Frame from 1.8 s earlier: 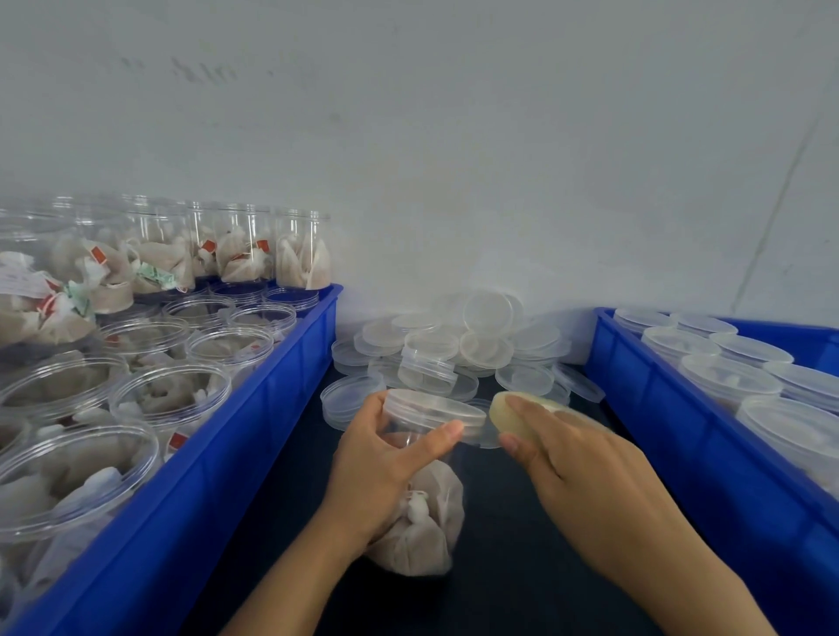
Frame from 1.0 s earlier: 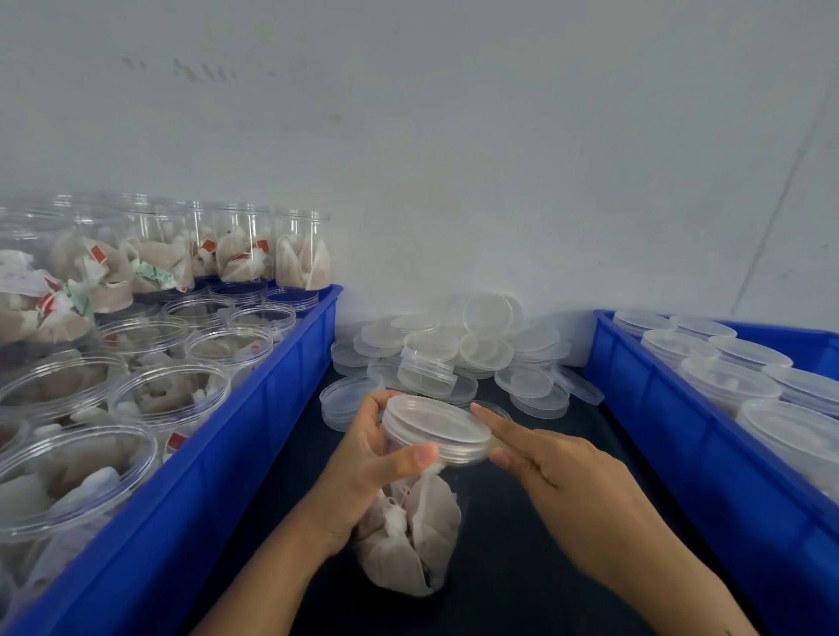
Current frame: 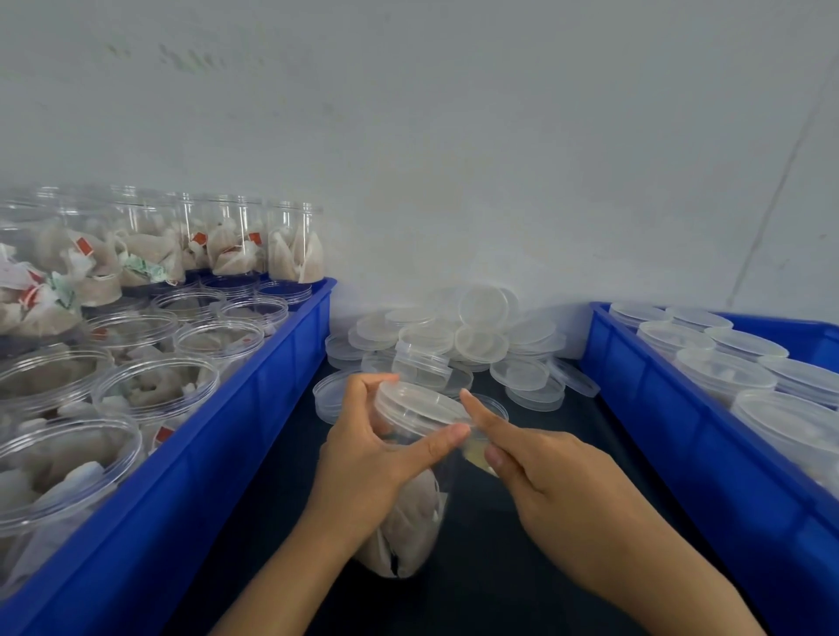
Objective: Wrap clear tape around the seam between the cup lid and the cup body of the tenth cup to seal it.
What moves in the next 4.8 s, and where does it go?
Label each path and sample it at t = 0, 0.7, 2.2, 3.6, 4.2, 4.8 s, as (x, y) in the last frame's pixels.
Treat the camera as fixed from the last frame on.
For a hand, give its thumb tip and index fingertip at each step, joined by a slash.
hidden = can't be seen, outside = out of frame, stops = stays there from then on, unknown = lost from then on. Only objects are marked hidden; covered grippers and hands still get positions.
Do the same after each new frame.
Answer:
lidded clear plastic cup with white bag: (409, 479) (402, 474) (419, 489) (409, 464) (423, 484) (421, 492)
left hand: (468, 442)/(414, 379) (452, 443)/(407, 374) (454, 470)/(426, 392) (472, 444)/(412, 381) (456, 475)/(444, 403) (444, 475)/(431, 399)
right hand: (481, 434)/(457, 364) (470, 432)/(456, 358) (475, 446)/(447, 374) (465, 447)/(472, 371) (476, 446)/(466, 376) (478, 446)/(453, 380)

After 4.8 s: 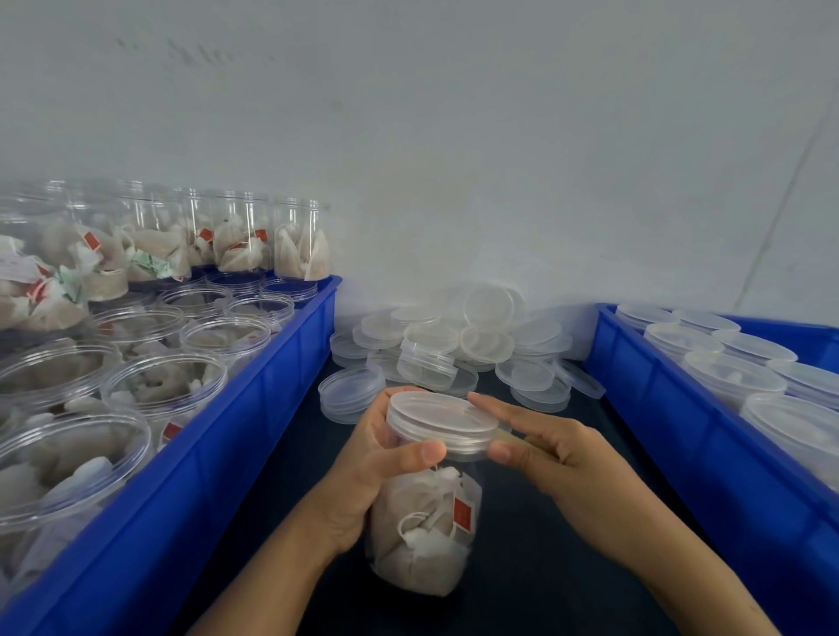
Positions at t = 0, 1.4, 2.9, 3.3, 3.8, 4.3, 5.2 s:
lidded clear plastic cup with white bag: (430, 492) (423, 474) (419, 479) (430, 471) (433, 475) (444, 475) (441, 476)
roll of clear tape: hidden (508, 445) hidden (523, 452) (531, 456) (544, 427) (529, 407)
left hand: (455, 476)/(439, 398) (469, 428)/(421, 373) (447, 441)/(430, 383) (476, 472)/(443, 370) (505, 455)/(456, 361) (513, 438)/(454, 370) (508, 431)/(452, 368)
right hand: (489, 447)/(463, 380) (467, 434)/(460, 375) (479, 431)/(462, 395) (480, 431)/(464, 390) (488, 427)/(494, 433) (505, 416)/(528, 458) (505, 397)/(519, 429)

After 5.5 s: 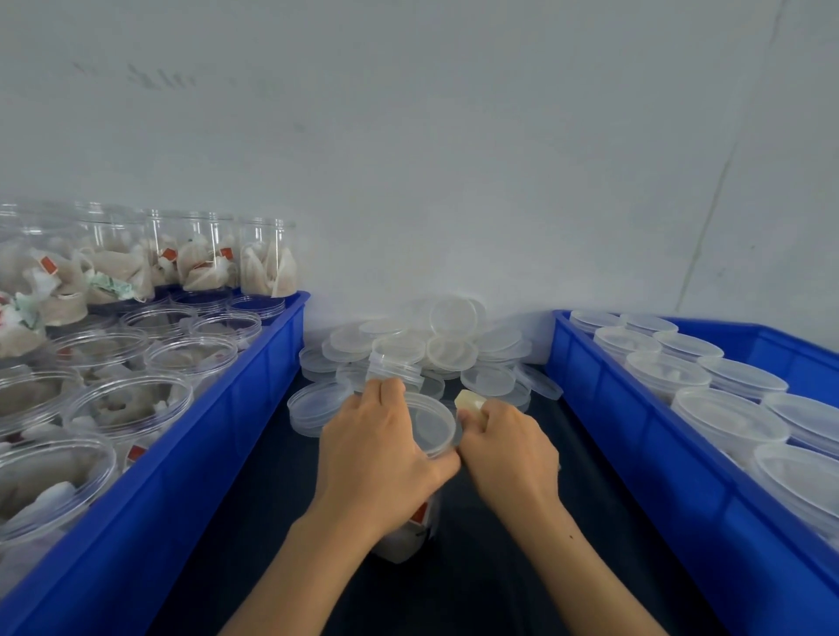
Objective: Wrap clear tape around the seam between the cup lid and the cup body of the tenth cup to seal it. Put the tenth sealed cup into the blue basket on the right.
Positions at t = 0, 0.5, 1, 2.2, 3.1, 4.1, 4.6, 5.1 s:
roll of clear tape: (482, 413) (484, 414) hidden (485, 413) (520, 474) stops
left hand: (462, 435)/(412, 380) (466, 430)/(407, 374) (461, 432)/(408, 376) (470, 449)/(422, 374) (469, 483)/(382, 358) (392, 422)/(417, 407) (411, 506)/(374, 421) (451, 482)/(421, 418)
right hand: (465, 401)/(475, 433) (467, 406)/(473, 433) (471, 396)/(477, 424) (482, 418)/(481, 437) (447, 454)/(435, 400) (449, 443)/(437, 401) (428, 465)/(462, 382) (376, 484)/(456, 379)

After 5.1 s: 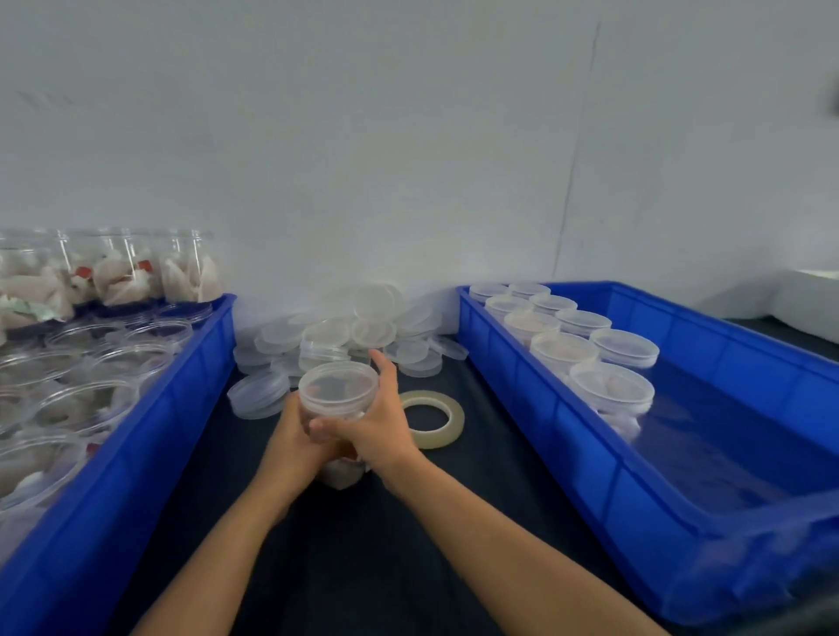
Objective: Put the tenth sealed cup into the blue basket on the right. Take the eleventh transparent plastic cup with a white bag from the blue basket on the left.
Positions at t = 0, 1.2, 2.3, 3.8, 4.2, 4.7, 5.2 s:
lidded clear plastic cup with white bag: (340, 425) (723, 349) (671, 418) hidden hidden hidden hidden
clear plastic cup with red-tagged white bag: hidden hidden hidden outside outside outside (275, 342)
left hand: (369, 425)/(343, 383) (754, 357)/(675, 296) (657, 393)/(632, 366) outside outside outside (320, 325)/(233, 281)
right hand: (308, 434)/(366, 349) (698, 321)/(762, 264) (674, 388)/(670, 339) (24, 338)/outside outside outside (251, 395)/(293, 311)

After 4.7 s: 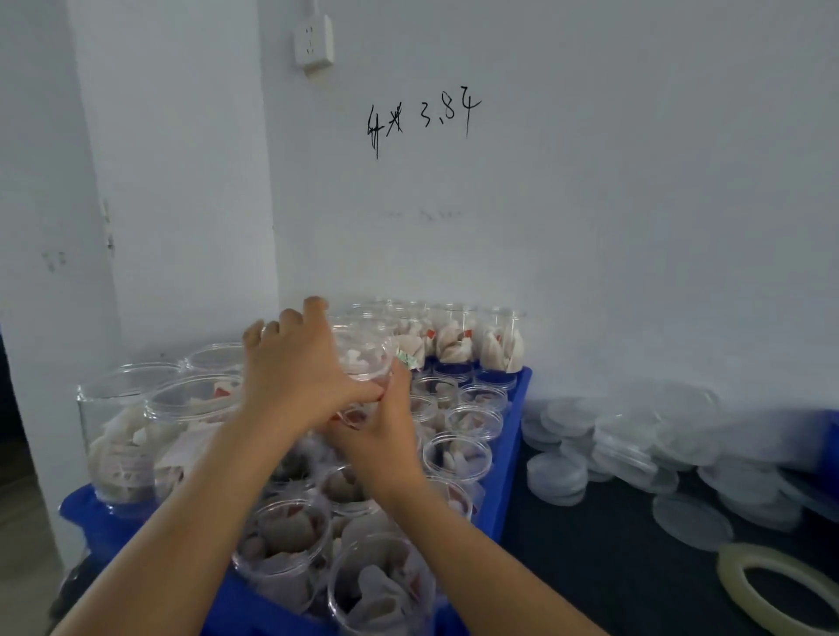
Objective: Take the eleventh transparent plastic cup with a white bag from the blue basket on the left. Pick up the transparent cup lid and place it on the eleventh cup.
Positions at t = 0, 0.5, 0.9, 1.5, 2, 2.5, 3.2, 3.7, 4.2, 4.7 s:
clear plastic cup with red-tagged white bag: (349, 389) (658, 461) (681, 529) (667, 546) (662, 541) (651, 532) (713, 556) (706, 556) (712, 556) (702, 548)
round transparent cup lid: (691, 521) (691, 521) (691, 521) (691, 521) (697, 518) (742, 507) (789, 537) (781, 538) (787, 544) (777, 538)
left hand: (394, 384)/(325, 300) (724, 462)/(611, 386) (751, 557)/(674, 480) (719, 599)/(652, 506) (711, 587)/(653, 497) (694, 558)/(624, 475) (755, 634)/(678, 519) (739, 623)/(700, 516) (746, 615)/(644, 499) (697, 558)/(662, 515)
right hand: (311, 425)/(368, 352) (626, 511)/(675, 431) (650, 569)/(700, 503) (712, 533)/(703, 478) (659, 518)/(682, 474) (694, 499)/(756, 478) (825, 532)/(782, 530) (790, 544)/(760, 507) (797, 559)/(769, 512) (789, 554)/(752, 501)

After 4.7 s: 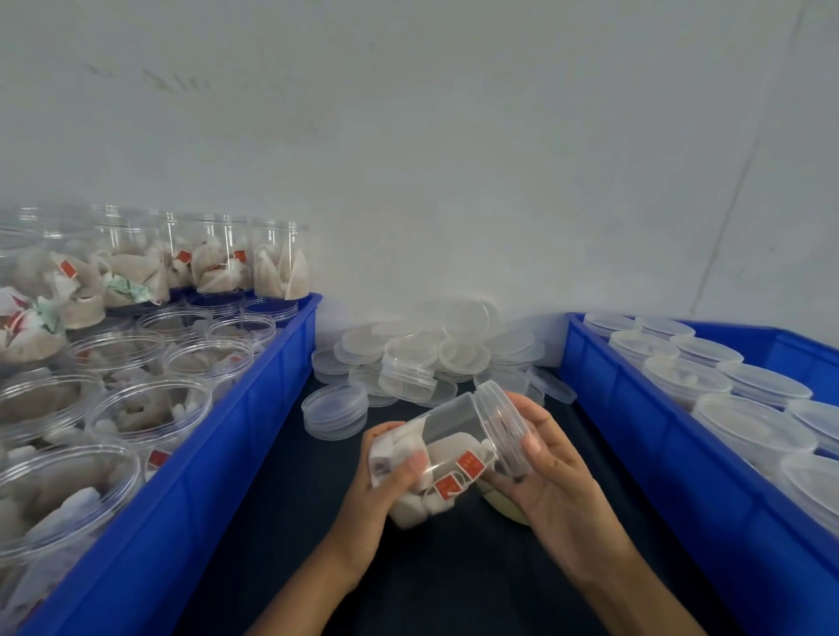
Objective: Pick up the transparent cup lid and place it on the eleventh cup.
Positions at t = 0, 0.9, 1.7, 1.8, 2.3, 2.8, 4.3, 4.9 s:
clear plastic cup with red-tagged white bag: (446, 455) (455, 468) (439, 472) (437, 470) (443, 470) (434, 467) (459, 474) (411, 452)
round transparent cup lid: (505, 429) (522, 461) (490, 469) (495, 464) (511, 458) (494, 450) (501, 467) (412, 403)
left hand: (429, 470)/(417, 428) (439, 464)/(426, 416) (405, 424)/(439, 445) (400, 432)/(431, 431) (422, 452)/(425, 422) (410, 429)/(430, 434) (479, 527)/(448, 418) (454, 497)/(388, 433)
right hand: (511, 443)/(491, 398) (512, 428)/(493, 394) (463, 467)/(465, 393) (467, 466)/(469, 395) (499, 444)/(493, 388) (474, 449)/(467, 388) (467, 458)/(478, 396) (462, 478)/(485, 431)

